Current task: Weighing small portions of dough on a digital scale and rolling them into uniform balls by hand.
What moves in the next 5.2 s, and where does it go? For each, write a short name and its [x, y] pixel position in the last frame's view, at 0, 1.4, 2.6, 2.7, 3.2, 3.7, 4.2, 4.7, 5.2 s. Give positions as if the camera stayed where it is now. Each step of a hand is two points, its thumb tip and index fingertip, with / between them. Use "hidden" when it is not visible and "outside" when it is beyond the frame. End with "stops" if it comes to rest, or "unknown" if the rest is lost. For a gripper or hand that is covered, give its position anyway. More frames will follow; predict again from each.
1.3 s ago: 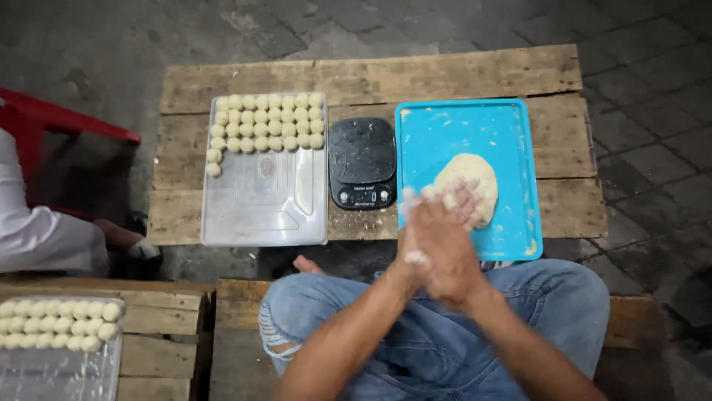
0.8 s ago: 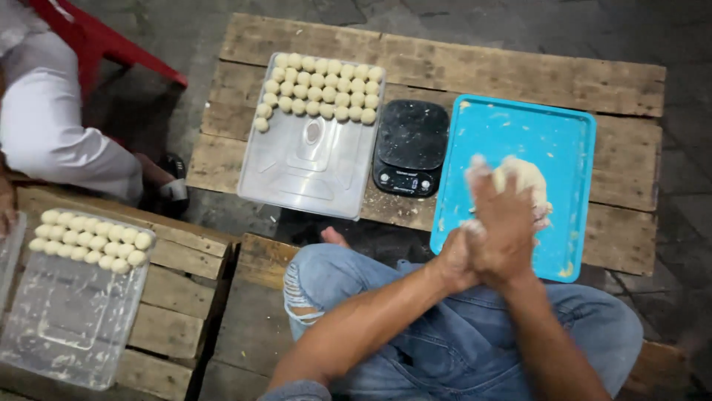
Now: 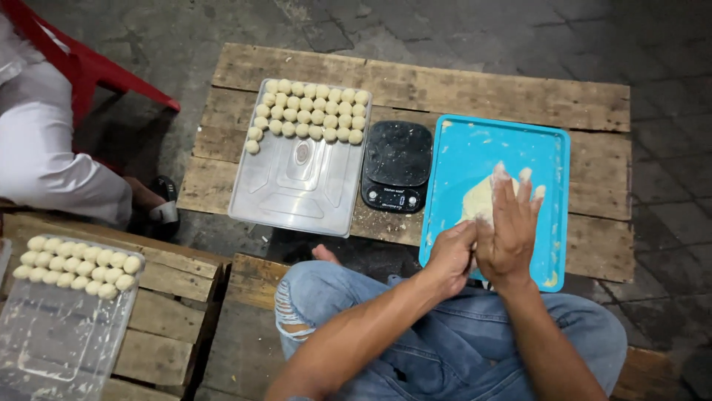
large lump of dough: [487, 204] [487, 204] [487, 204] [487, 204] [502, 206] stops
left hand: [480, 228]/[485, 228] [268, 145]/[262, 128] [455, 192]/[456, 177] [480, 220]/[478, 190] [486, 219]/[468, 214] [483, 228]/[474, 217] [498, 229]/[470, 198] [485, 219]/[485, 204] [482, 239]/[487, 235]
right hand: [478, 215]/[493, 177] [529, 227]/[530, 217] [530, 229]/[542, 214] [523, 231]/[539, 212] [488, 233]/[523, 204] [494, 230]/[522, 204] [495, 229]/[522, 204] [487, 238]/[500, 204] [501, 233]/[506, 203]

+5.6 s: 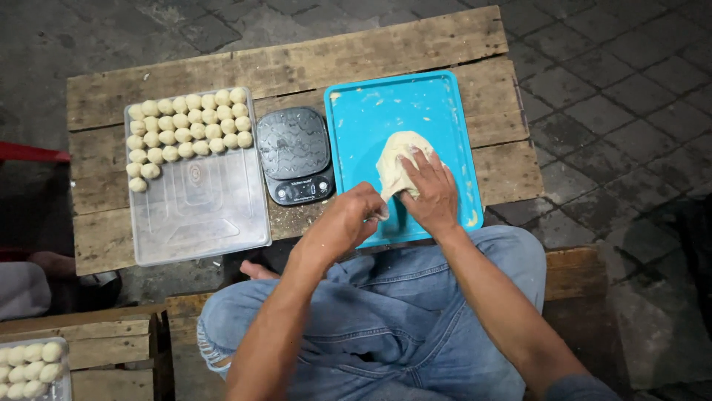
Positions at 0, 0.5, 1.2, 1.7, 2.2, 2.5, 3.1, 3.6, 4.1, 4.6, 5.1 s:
small dough ball: [380, 212] [375, 170] [394, 179] [388, 171] [383, 175] [386, 174] [299, 133] [284, 137] stops
left hand: [377, 225]/[380, 218] [362, 171]/[366, 155] [370, 207]/[375, 165] [373, 177]/[364, 160] [366, 167]/[364, 164] [366, 166]/[364, 166] [393, 224]/[393, 225] [383, 215]/[391, 222] [366, 205]/[372, 209] [373, 197]/[360, 186] [386, 198]/[375, 183]
right hand: [403, 190]/[401, 160] [402, 187]/[416, 159] [393, 180]/[404, 160] [405, 173]/[408, 156] [381, 196]/[398, 156] [392, 179]/[399, 161] [296, 142]/[278, 110] [288, 132]/[274, 116] [423, 183]/[424, 172] [429, 188]/[430, 176] [424, 190]/[423, 179]

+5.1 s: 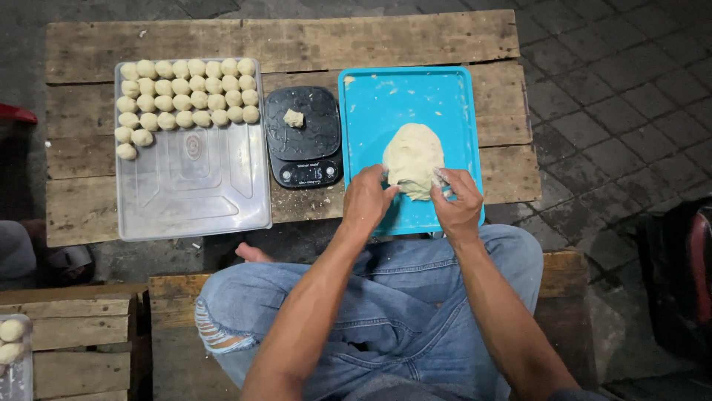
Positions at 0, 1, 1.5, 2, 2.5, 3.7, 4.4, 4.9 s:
left hand: [395, 190]/[384, 173] [398, 188]/[387, 177] [399, 199]/[393, 195] [313, 140]/[314, 138] [302, 127]/[294, 121] [211, 86]/[226, 104] [277, 117]/[263, 110] [304, 126]/[296, 111]
right hand: [435, 184]/[437, 173] [412, 193]/[422, 181] [409, 192]/[409, 179] [409, 189]/[415, 175] [411, 186]/[418, 174] [418, 190]/[424, 174] [402, 201]/[407, 204] [403, 199]/[408, 203]

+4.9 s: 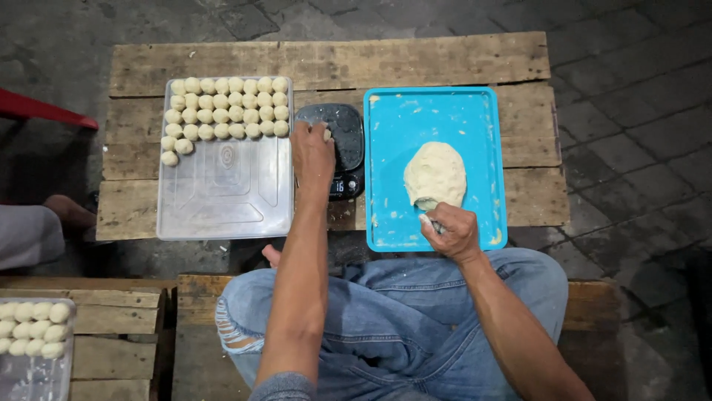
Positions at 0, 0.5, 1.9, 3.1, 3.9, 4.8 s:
small dough ball: [327, 134] [412, 170] hidden hidden hidden hidden
left hand: [329, 141]/[323, 127] [420, 170]/[416, 139] [413, 154]/[444, 135] [401, 150]/[436, 130] [398, 135]/[431, 123] [406, 164]/[439, 150]
right hand: [421, 216]/[426, 221] [471, 173]/[450, 161] [415, 237]/[430, 192] [400, 229]/[398, 179] [399, 211]/[396, 163] [381, 223]/[369, 179]

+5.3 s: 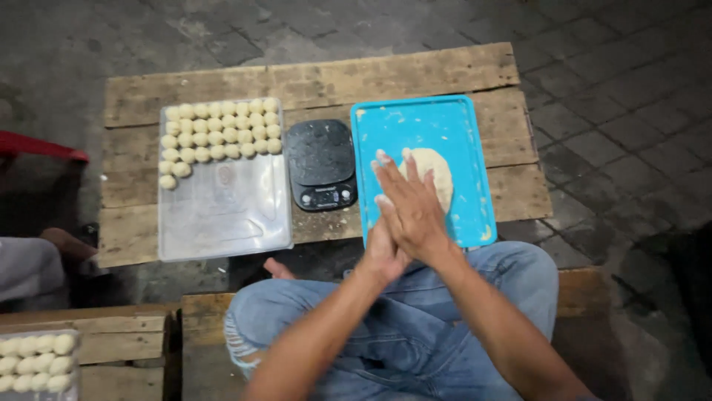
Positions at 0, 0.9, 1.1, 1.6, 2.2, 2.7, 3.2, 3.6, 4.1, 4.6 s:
small dough ball: hidden [383, 185] [364, 183] [178, 165] [192, 173] [192, 168] [194, 167] [193, 168] [195, 168] [199, 167]
left hand: [395, 186]/[404, 187] [395, 185]/[391, 175] [381, 180]/[373, 174] [189, 168]/[172, 160] [189, 176]/[175, 163] [191, 190]/[194, 187] [193, 185]/[189, 176] [195, 187]/[190, 182] [263, 137]/[254, 148] [419, 194]/[391, 187]
right hand: [381, 198]/[373, 166] [459, 200]/[457, 192] [469, 199]/[466, 196] [453, 189]/[456, 183] [457, 188]/[462, 181] [459, 187]/[460, 177] [460, 183]/[459, 180] [460, 185]/[459, 179] [452, 183]/[455, 177] [430, 201]/[453, 171]

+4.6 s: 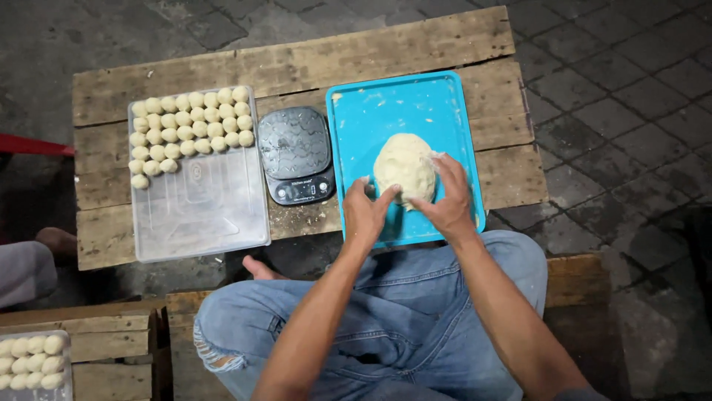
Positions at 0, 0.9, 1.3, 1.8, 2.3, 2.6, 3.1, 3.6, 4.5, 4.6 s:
small piece of dough: hidden hidden hidden hidden hidden hidden [384, 180] [363, 174] [402, 174] [400, 172]
left hand: [396, 188]/[369, 181] [390, 200]/[388, 194] [391, 199]/[368, 161] [384, 192]/[389, 180] [389, 198]/[392, 192] [384, 187]/[379, 178] [391, 186]/[384, 179] [368, 180]/[366, 164] [394, 176]/[395, 168] [378, 181]/[381, 157]
right hand: [408, 195]/[432, 163] [412, 192]/[428, 162] [407, 190]/[427, 162] [393, 194]/[392, 156] [395, 185]/[381, 171] [391, 179]/[387, 169] [399, 180]/[389, 171] [399, 179]/[391, 165] [407, 180]/[411, 162] [413, 179]/[416, 164]

